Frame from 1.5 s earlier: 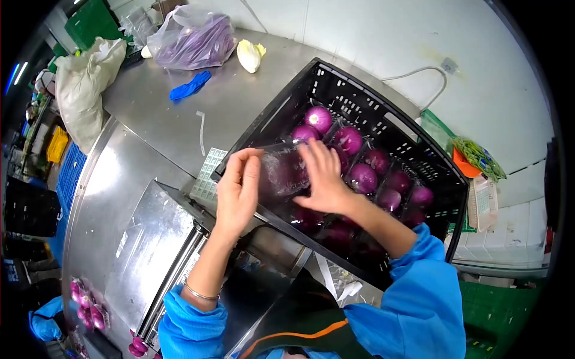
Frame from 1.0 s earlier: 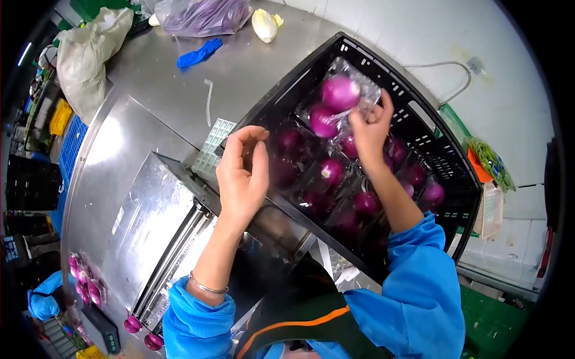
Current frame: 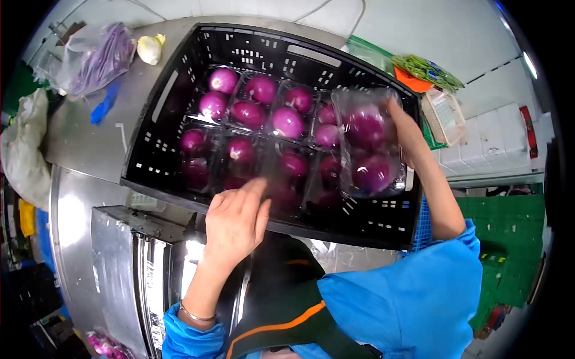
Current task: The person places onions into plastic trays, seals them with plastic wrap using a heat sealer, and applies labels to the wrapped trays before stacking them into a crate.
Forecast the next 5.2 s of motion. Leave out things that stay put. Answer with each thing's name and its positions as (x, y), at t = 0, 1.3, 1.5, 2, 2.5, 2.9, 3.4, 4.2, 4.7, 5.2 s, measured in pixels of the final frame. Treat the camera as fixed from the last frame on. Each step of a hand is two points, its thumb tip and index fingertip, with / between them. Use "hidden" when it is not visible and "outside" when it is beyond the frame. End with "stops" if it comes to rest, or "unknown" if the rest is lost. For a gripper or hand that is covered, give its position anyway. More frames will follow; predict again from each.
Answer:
clear tray of two red onions: (369, 146) (365, 200) (364, 200) (358, 197) (357, 201) (363, 185) (359, 181) (364, 196) (370, 211) (370, 211)
strip of blue labels on white backing: hidden hidden hidden hidden hidden hidden hidden (268, 354) (303, 346) (270, 285)
blue and white product label: hidden hidden hidden hidden hidden hidden hidden (267, 353) (309, 342) (283, 164)
left hand: (264, 203)/(263, 183) (324, 152)/(319, 147) (314, 151)/(308, 143) (309, 150)/(306, 141) (277, 196)/(277, 179) (229, 337)/(225, 330) outside (277, 356)/(274, 351) (321, 325)/(306, 323) (276, 286)/(241, 286)
right hand: (391, 101)/(373, 112) (368, 167)/(363, 159) (373, 169)/(366, 162) (359, 214)/(363, 197) (343, 195)/(349, 189) (353, 190)/(349, 176) (333, 177)/(320, 163) outside (310, 352)/(305, 356) (297, 145)/(290, 141)

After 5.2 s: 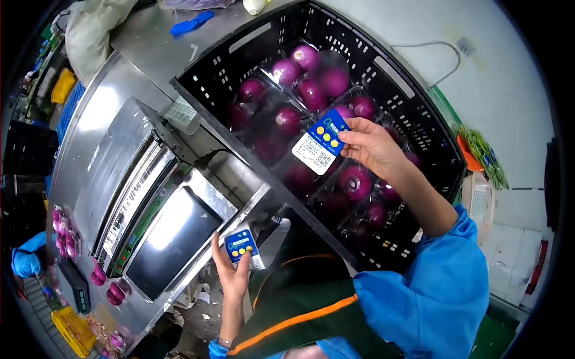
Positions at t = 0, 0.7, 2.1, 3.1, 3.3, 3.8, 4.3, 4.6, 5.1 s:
strip of blue labels on white backing: (243, 249) (146, 311) (311, 268) (315, 268) (342, 272) (252, 240) (236, 223) (247, 226) (204, 205)
blue and white product label: (322, 142) (317, 163) stops
blue and white product label: (243, 249) hidden (356, 202) (346, 201) stops
blue and white product label: hidden hidden (305, 278) (372, 227) stops
blue and white product label: hidden hidden hidden (293, 274) (312, 284) (295, 133) (279, 129) stops
blue and white product label: hidden hidden hidden hidden hidden (242, 246) (237, 233) (227, 168) (236, 97)
left hand: (247, 252)/(217, 234) (117, 315)/(108, 294) (294, 280)/(303, 264) (302, 281)/(307, 252) (327, 280)/(327, 271) (252, 265)/(216, 197) (234, 229)/(230, 218) (243, 226)/(247, 222) (191, 231)/(195, 210)
right hand: (344, 133)/(339, 127) (323, 170)/(333, 147) (360, 202)/(366, 171) (384, 236)/(382, 234) (385, 279)/(378, 262) (307, 125)/(305, 112) (280, 119)/(283, 105) (258, 140)/(266, 131) (247, 90)/(250, 65)

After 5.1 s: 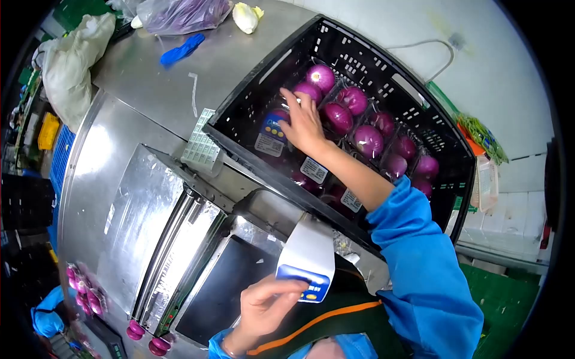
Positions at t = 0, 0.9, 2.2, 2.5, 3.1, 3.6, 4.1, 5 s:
strip of blue labels on white backing: (305, 269) (332, 243) (361, 251) (343, 232) (382, 253) (390, 248) (326, 309) (405, 258)
blue and white product label: (303, 284) (333, 235) (313, 81) stops
blue and white product label: hidden hidden (359, 244) (349, 100) stops
blue and white product label: hidden hidden hidden (334, 232) (366, 259) (409, 166) (375, 131) (374, 131)
blue and white product label: hidden hidden hidden hidden hidden (388, 245) (310, 318) (435, 163)
left hand: (298, 296)/(298, 276) (332, 235)/(331, 226) (371, 247)/(349, 246) (343, 256)/(322, 207) (366, 262)/(366, 231) (387, 276)/(384, 265) (345, 333)/(236, 285) (405, 272)/(404, 258)
right hand: (281, 125)/(282, 98) (350, 238)/(337, 220) (378, 237)/(368, 223) (353, 98)/(354, 91) (412, 246)/(393, 218) (443, 142)/(441, 135) (391, 131)/(392, 108) (445, 154)/(443, 147)

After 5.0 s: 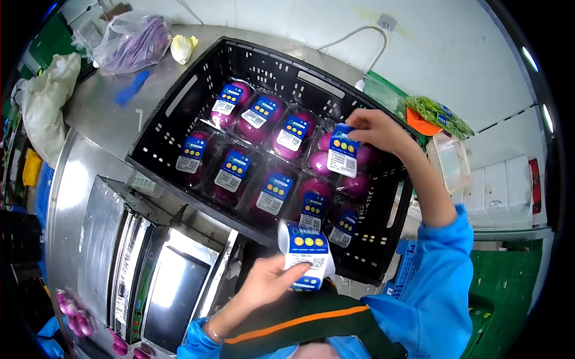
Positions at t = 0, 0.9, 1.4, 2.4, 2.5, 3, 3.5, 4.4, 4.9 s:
strip of blue labels on white backing: (305, 255) (325, 277) (294, 279) (232, 322) (216, 348) outside outside outside outside
blue and white product label: (343, 150) (332, 153) stops
blue and white product label: (307, 251) (329, 282) (368, 166) stops
left hand: (306, 270)/(306, 255) (329, 278)/(319, 274) (297, 301)/(273, 245) (222, 323)/(226, 322) (210, 355)/(212, 353) outside outside outside unknown
right hand: (351, 136)/(348, 130) (348, 273)/(339, 261) (373, 163)/(371, 142) (329, 266)/(310, 257) (288, 301)/(268, 293) outside (145, 314)/(137, 307) (153, 353)/(150, 350) unknown

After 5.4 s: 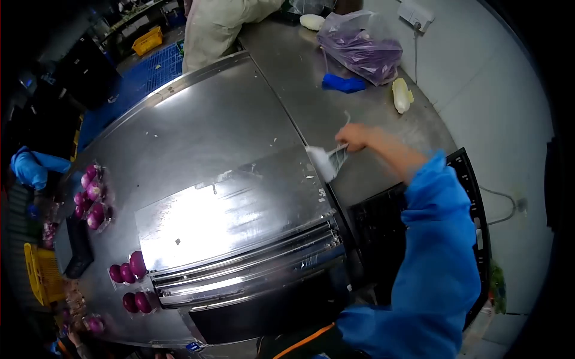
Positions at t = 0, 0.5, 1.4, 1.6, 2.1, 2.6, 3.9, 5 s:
sheet of small green stickers: (327, 162) (324, 320) (310, 342) (353, 357) (426, 322) (407, 334) (368, 332) (373, 314)
left hand: (165, 351)/(154, 349) outside/(263, 328) outside outside (438, 330)/(434, 326) (442, 327)/(433, 326) (395, 334)/(398, 331) (385, 320)/(390, 311)
right hand: (351, 144)/(346, 138) outside outside outside (467, 332)/(475, 315) (447, 337)/(448, 333) (427, 295)/(424, 298) (423, 244)/(432, 238)

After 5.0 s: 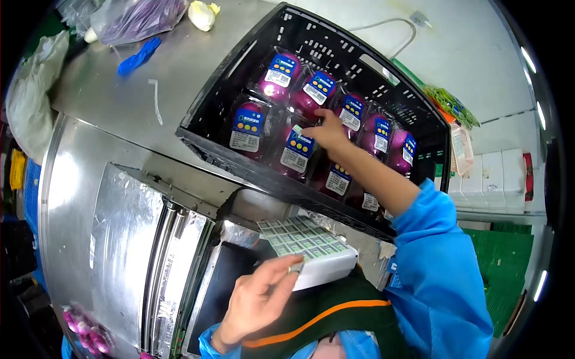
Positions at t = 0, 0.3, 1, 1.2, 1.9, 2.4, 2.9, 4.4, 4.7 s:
sheet of small green stickers: (307, 249) (305, 255) (274, 227) (247, 220) (301, 253) (367, 285) (370, 281) (346, 240) (346, 257)
small green sticker: hidden (298, 249) (248, 133) (242, 109) stops
left hand: (292, 277)/(293, 260) (294, 260)/(291, 250) (258, 255)/(259, 244) (262, 270)/(250, 268) (293, 302)/(282, 274) (331, 293)/(325, 284) (331, 267)/(327, 264) (308, 248)/(309, 235) (309, 261)/(310, 247)
right hand: (307, 130)/(316, 114) (312, 245)/(305, 237) (258, 137)/(262, 136) (243, 109)/(252, 105) (355, 276)/(333, 241) (407, 259)/(403, 253) (416, 269)/(412, 269) (361, 88)/(365, 77) (352, 99)/(354, 87)

